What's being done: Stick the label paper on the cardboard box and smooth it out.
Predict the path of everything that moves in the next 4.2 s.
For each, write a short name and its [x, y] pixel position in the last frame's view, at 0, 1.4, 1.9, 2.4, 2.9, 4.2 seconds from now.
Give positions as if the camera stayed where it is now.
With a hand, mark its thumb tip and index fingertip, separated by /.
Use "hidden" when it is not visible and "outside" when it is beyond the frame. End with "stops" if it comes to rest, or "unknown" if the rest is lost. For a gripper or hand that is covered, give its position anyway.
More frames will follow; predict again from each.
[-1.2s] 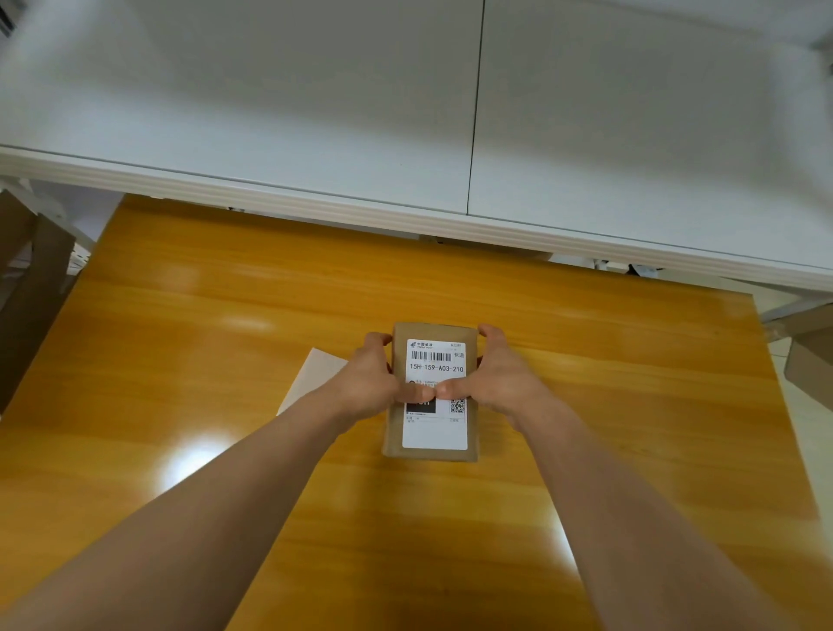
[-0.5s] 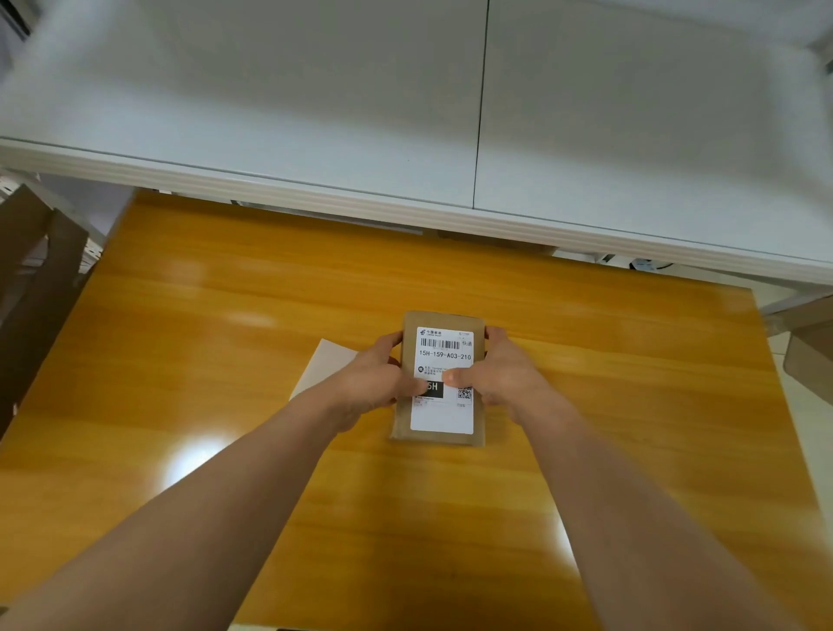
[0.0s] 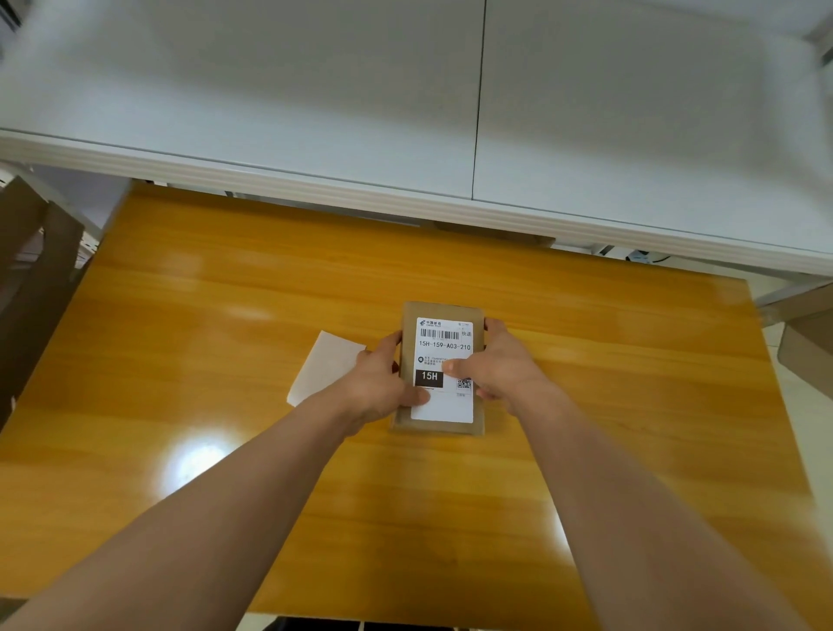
left hand: [431, 399]/[403, 329] [435, 414]/[405, 344] [437, 410]/[408, 346] [436, 410]/[406, 345] [438, 417]/[409, 349] [420, 370]/[400, 358]
right hand: [445, 371]/[472, 330] [452, 425]/[465, 380] [456, 378]/[470, 362] [467, 424]/[472, 367] [479, 432]/[466, 366] [463, 392]/[459, 379]

